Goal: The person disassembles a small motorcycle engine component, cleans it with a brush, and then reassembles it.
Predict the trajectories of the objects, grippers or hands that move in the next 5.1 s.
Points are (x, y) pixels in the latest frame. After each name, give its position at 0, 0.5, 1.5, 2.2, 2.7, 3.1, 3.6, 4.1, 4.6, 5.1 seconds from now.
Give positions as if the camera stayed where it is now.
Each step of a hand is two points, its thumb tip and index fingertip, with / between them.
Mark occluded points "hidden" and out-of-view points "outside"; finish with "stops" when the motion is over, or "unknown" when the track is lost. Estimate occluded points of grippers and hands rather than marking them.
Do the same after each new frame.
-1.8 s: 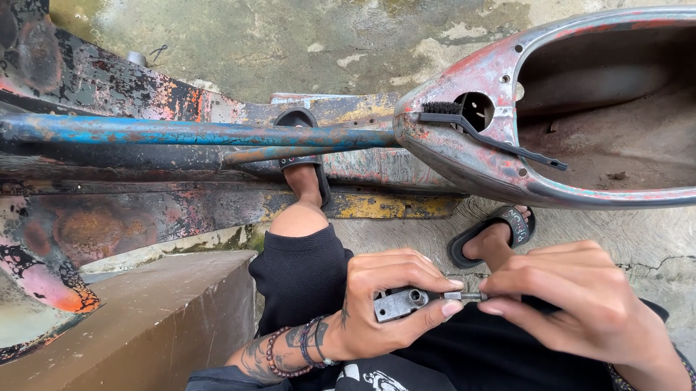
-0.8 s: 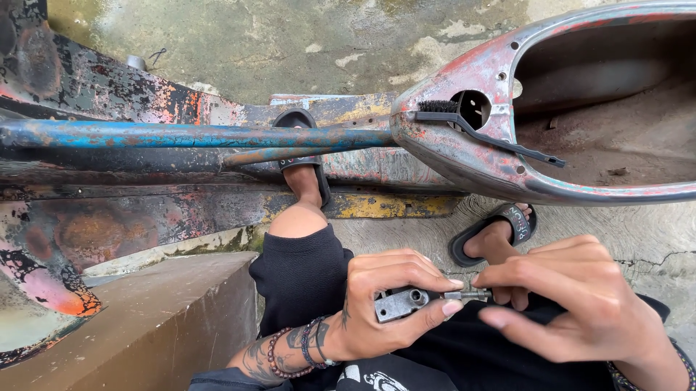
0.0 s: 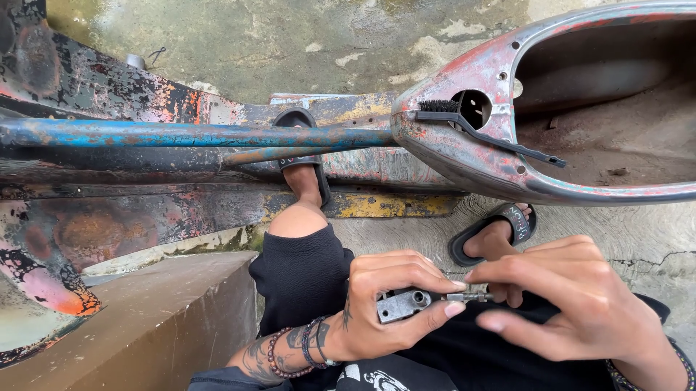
right hand: (486, 315)/(480, 280) (496, 303)/(483, 276) (489, 304)/(494, 299) (485, 308)/(489, 298) (484, 308)/(485, 297) (481, 309)/(486, 288) (483, 306)/(492, 299) (481, 303)/(488, 290) (467, 316)/(479, 283) (477, 302)/(485, 290)

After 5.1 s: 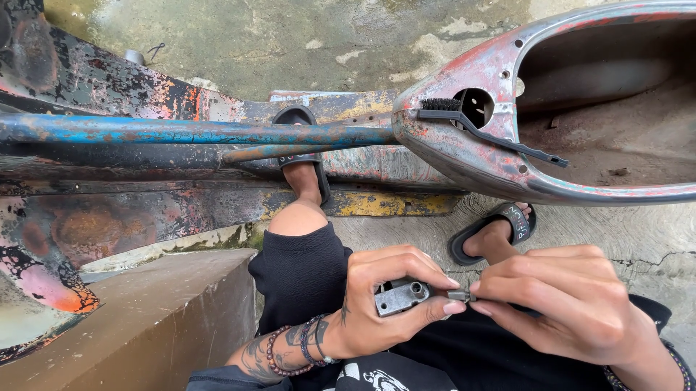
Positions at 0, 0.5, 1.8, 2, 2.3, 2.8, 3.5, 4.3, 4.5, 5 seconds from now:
grey metal gear selector assembly: (402, 298) (407, 301) (409, 302) (408, 298) (410, 304) (435, 267) (435, 280) (442, 289) (445, 289) (452, 288)
threaded metal cable adjuster screw: (464, 295) (477, 298) (479, 296) (467, 291) (500, 266) (519, 279) (548, 298) (497, 311) (501, 310) (511, 309)
left hand: (456, 310)/(449, 290) (461, 310)/(453, 292) (464, 311)/(457, 295) (464, 311)/(461, 279) (401, 223)/(419, 209) (419, 244)/(433, 215) (468, 317)/(457, 249) (458, 296)/(458, 255) (454, 289)/(464, 256) (454, 291)/(472, 255)
right hand: (479, 301)/(487, 289) (482, 311)/(486, 285) (483, 310)/(484, 292) (483, 311)/(487, 299) (508, 261)/(493, 254) (427, 349)/(431, 343) (542, 302)/(580, 285) (511, 335)/(506, 318) (514, 337)/(496, 317) (483, 311)/(547, 318)

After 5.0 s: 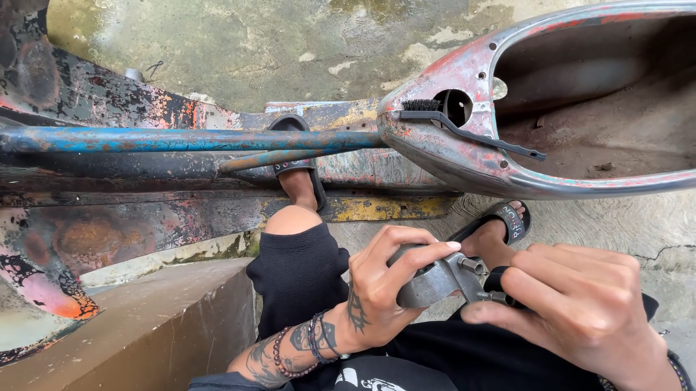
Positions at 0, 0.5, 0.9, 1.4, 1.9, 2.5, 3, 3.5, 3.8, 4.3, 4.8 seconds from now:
left hand: (441, 283)/(453, 246) (448, 285)/(455, 246) (453, 287)/(453, 246) (457, 286)/(454, 244) (461, 288)/(456, 243) (457, 307)/(461, 254) (456, 292)/(455, 245) (457, 294)/(453, 245) (455, 292)/(455, 244) (456, 294)/(454, 245) (458, 298)/(458, 247)
right hand: (468, 301)/(528, 304) (489, 309)/(503, 300) (512, 318)/(491, 297) (480, 312)/(508, 292) (489, 313)/(510, 284) (495, 319)/(498, 302) (495, 309)/(497, 292) (503, 311)/(489, 297) (478, 301)/(504, 285) (493, 323)/(490, 279) (508, 312)/(488, 300)

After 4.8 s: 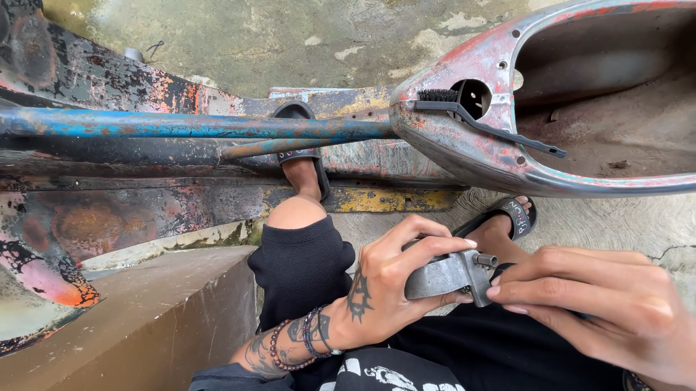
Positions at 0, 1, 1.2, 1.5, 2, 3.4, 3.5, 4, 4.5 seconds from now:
right hand: (521, 314)/(501, 301) (504, 314)/(502, 295) (482, 304)/(529, 297) (520, 308)/(499, 298) (516, 320)/(506, 301) (518, 317)/(502, 305) (501, 312)/(507, 292) (512, 310)/(507, 297) (498, 298)/(509, 295)

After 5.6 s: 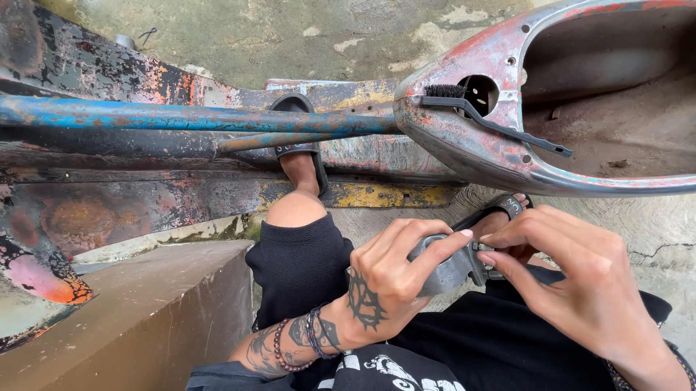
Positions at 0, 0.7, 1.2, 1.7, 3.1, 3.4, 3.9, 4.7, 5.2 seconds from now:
grey metal gear selector assembly: (447, 266) (449, 267) (446, 270) (419, 263) (419, 262) (419, 267) (418, 279) (424, 290) (421, 292)
threaded metal cable adjuster screw: (494, 275) (494, 272) (501, 284) (450, 208) (444, 186) (458, 227) (444, 230) (463, 247) (459, 250)
black cleaning brush: (488, 124) (488, 124) (488, 124) (490, 121) (604, 209) (598, 200) (602, 201) (536, 235) (528, 223)
left hand: (439, 274)/(468, 234) (440, 276)/(466, 231) (470, 297)/(466, 228) (438, 273)/(440, 212) (424, 239)/(445, 202) (440, 269)/(444, 217) (421, 272)/(437, 225) (434, 281)/(451, 250) (426, 283)/(446, 249)
right hand: (488, 263)/(494, 249) (497, 277)/(495, 240) (537, 183)/(541, 190) (482, 128)/(491, 114) (537, 222)/(577, 216) (524, 202)/(586, 212) (582, 230)/(556, 206) (484, 265)/(487, 257) (501, 273)/(488, 254)

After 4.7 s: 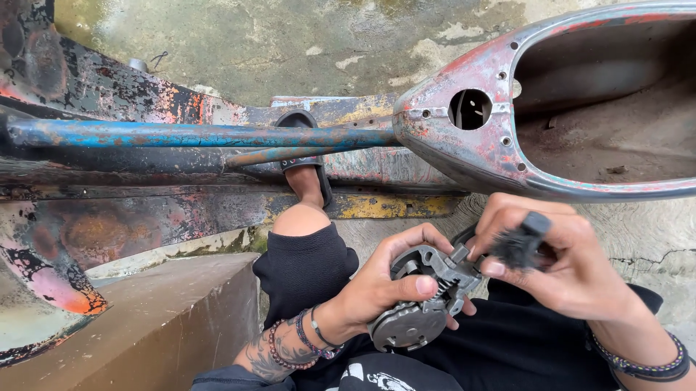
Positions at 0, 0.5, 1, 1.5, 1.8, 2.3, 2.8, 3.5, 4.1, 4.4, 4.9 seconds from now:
grey metal gear selector assembly: (422, 296) (420, 298) (407, 284) (406, 273) (408, 272) (410, 266) (407, 252) (402, 250) (427, 245) (437, 261) (445, 263)
threaded metal cable adjuster screw: (459, 254) (455, 257) (427, 216) (418, 205) (421, 208) (437, 227) (416, 185) (411, 188) (450, 186) (460, 202) (475, 201)
black cleaning brush: (526, 241) (519, 230) (519, 239) (540, 238) (538, 250) (553, 236) (525, 236) (466, 268) (488, 270) (507, 282) (513, 286)
left hand: (431, 287)/(448, 257) (423, 290)/(443, 256) (406, 246)/(440, 239) (400, 238)/(419, 224) (394, 224)/(419, 218) (411, 237)/(421, 220) (381, 214)/(413, 198) (384, 222)/(404, 193) (413, 245)/(422, 193) (425, 259)/(436, 205) (410, 241)/(442, 200)
right hand: (479, 271)/(482, 263) (496, 279)/(484, 261) (522, 246)/(480, 235) (484, 255)/(499, 236) (503, 262)/(529, 236) (536, 248)/(575, 240) (480, 263)/(505, 217) (432, 311)/(435, 212) (452, 301)/(453, 215) (463, 316)/(462, 232) (464, 317)/(471, 235)

